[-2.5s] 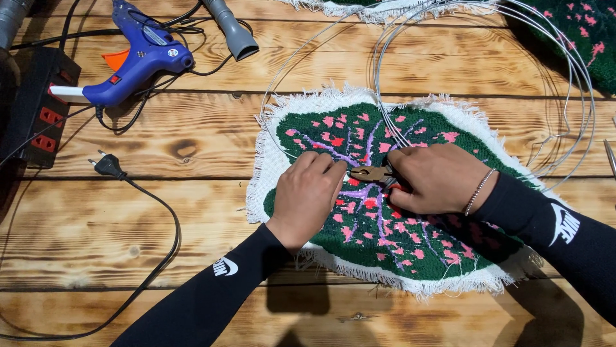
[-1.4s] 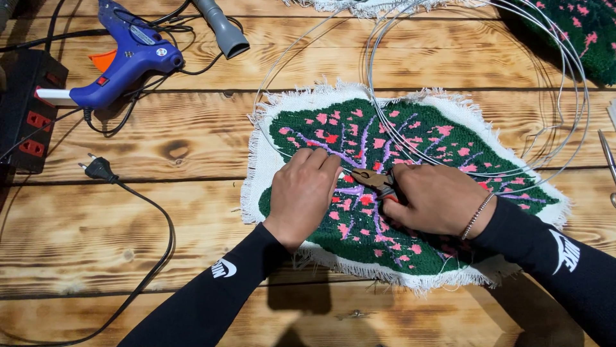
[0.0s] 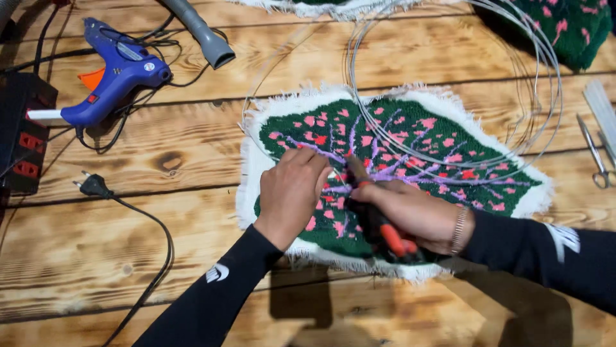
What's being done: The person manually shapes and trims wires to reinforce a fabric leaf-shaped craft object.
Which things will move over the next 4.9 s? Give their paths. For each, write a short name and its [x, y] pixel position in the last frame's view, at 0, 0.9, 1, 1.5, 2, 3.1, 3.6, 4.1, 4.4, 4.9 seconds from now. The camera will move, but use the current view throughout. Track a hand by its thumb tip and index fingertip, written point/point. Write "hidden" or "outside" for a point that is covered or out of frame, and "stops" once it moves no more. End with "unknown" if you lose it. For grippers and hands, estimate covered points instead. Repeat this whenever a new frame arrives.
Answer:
red-handled pliers: [371, 204] [382, 175] [385, 173] [381, 168] [365, 163] [372, 169] [372, 165] [375, 161] [373, 160] [379, 161]
coil of silver wire: [354, 87] [357, 84] [357, 84] [358, 84] [359, 81] [354, 76] [344, 77] [345, 77] [350, 76] [351, 75]
left hand: [331, 175]/[324, 174] [304, 164]/[314, 148] [300, 164]/[313, 149] [267, 131]/[254, 126] [271, 123]/[261, 108] [302, 131]/[305, 120] [305, 135]/[308, 124] [298, 131]/[302, 124] stops
right hand: [356, 191]/[360, 215] [375, 197]/[379, 189] [381, 191]/[380, 178] [365, 183]/[381, 178] [351, 179]/[356, 172] [356, 192]/[382, 169] [357, 191]/[388, 173] [371, 182]/[383, 158] [377, 182]/[385, 159] [381, 183]/[388, 158]

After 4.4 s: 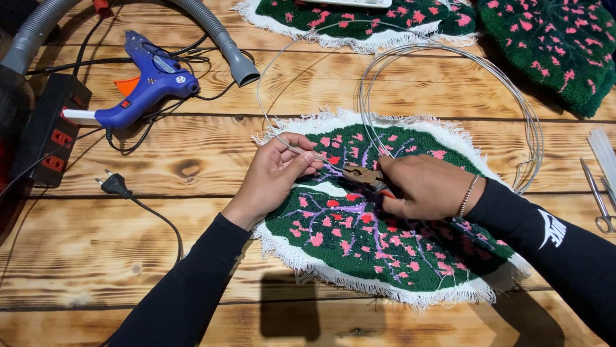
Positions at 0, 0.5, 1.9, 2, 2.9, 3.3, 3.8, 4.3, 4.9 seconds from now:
right hand: [384, 203]/[393, 182] [389, 204]/[396, 182] [399, 205]/[401, 181] [400, 207]/[406, 181] [380, 210]/[399, 176] [390, 198]/[399, 173] [396, 207]/[397, 182] [391, 207]/[392, 180] [372, 204]/[389, 184]

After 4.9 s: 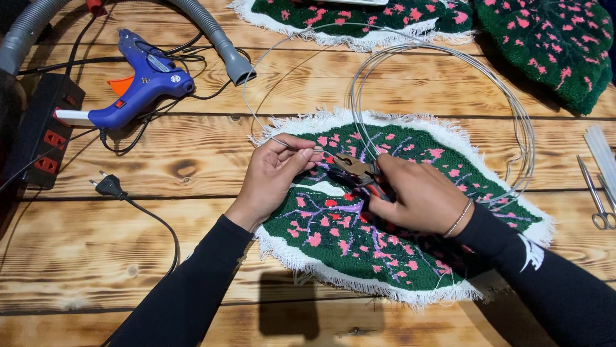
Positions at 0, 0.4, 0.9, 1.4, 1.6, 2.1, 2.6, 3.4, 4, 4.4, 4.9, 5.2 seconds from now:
red-handled pliers: [371, 180] [374, 186] [369, 181] [366, 182] [366, 182] [376, 173] [391, 170] [388, 184] [380, 182] [379, 193] [383, 200] [377, 209]
left hand: [307, 153]/[312, 148] [312, 156]/[317, 150] [314, 159]/[318, 154] [309, 163]/[315, 159] [305, 166]/[311, 164] [294, 157]/[297, 153] [285, 165]/[272, 154] [289, 165]/[277, 152] [290, 162]/[276, 152] [293, 167]/[258, 127] [315, 182]/[310, 179] [315, 179]/[310, 174]
right hand: [373, 203]/[389, 182] [373, 202]/[391, 185] [373, 204]/[387, 182] [373, 205]/[385, 182] [376, 205]/[386, 182] [387, 198]/[390, 167] [399, 195]/[402, 169] [387, 198]/[400, 183] [383, 200]/[387, 181] [384, 209]/[399, 192] [386, 217]/[401, 202] [375, 223]/[393, 208]

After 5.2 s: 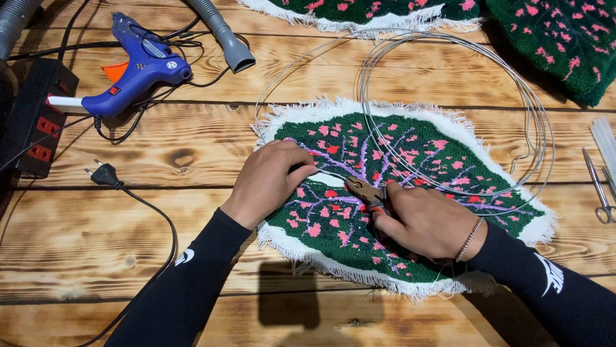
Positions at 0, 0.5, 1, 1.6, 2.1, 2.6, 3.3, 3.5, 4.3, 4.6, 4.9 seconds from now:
red-handled pliers: [376, 200] [378, 205] [392, 207] [381, 216] [380, 212] [375, 219] [366, 218] [368, 218] [382, 233] [402, 198] [396, 196]
coil of silver wire: [363, 93] [361, 95] [362, 98] [361, 99] [360, 100] [360, 98] [351, 98] [353, 98] [356, 99] stops
left hand: [314, 170]/[308, 166] [311, 175]/[318, 169] [311, 177]/[318, 171] [310, 177]/[318, 171] [311, 176]/[318, 171] [339, 183]/[325, 178] [353, 178]/[337, 179] [356, 178]/[341, 182] [332, 173]/[332, 168] [322, 183]/[332, 177] [318, 181]/[332, 178]
right hand: [375, 215]/[393, 199] [369, 225]/[398, 209] [404, 211]/[398, 198] [373, 245]/[403, 212] [379, 235]/[401, 216] [373, 242]/[394, 229] [354, 239]/[378, 236] [353, 239]/[379, 238] [364, 254]/[388, 249] [397, 222]/[413, 206] [396, 221]/[411, 203]

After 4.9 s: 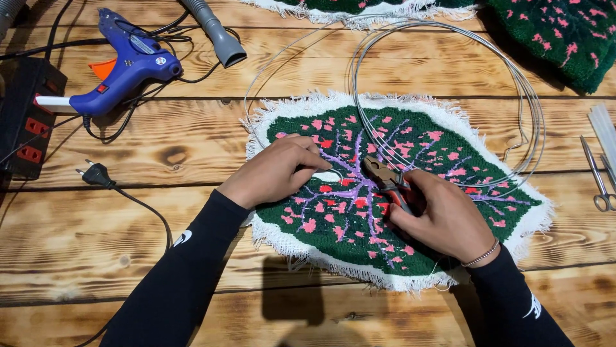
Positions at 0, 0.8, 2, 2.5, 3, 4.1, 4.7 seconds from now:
red-handled pliers: [393, 186] [392, 186] [382, 187] [367, 182] stops
left hand: [314, 173]/[328, 169] [311, 168]/[318, 167] [304, 171]/[318, 148] [309, 171]/[317, 155] [319, 174]/[320, 168] [320, 175]/[320, 171] [320, 188]/[324, 182]
right hand: [393, 211]/[407, 192] [392, 212]/[403, 183] [389, 191]/[401, 184] [370, 211]/[390, 181] [380, 199]/[388, 175] [377, 211]/[389, 181] [386, 198]/[383, 174]

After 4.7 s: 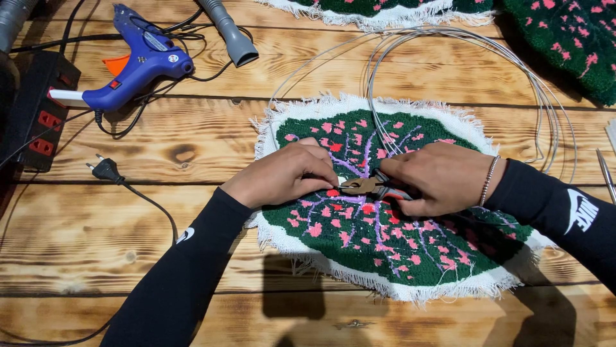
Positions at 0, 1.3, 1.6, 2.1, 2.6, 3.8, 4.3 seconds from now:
red-handled pliers: [379, 188] [399, 183] [401, 173] [365, 160] [372, 151] [399, 159] [402, 161]
left hand: [329, 190]/[334, 184] [317, 174]/[327, 169] [315, 173]/[326, 169] [323, 171]/[335, 166] [281, 155]/[318, 147] [291, 154]/[297, 142] [292, 152]/[298, 141]
right hand: [397, 204]/[394, 179] [410, 209]/[415, 180] [401, 208]/[419, 187] [352, 181]/[358, 172] [354, 168]/[359, 170] [386, 178]/[386, 174] [389, 180]/[386, 175]

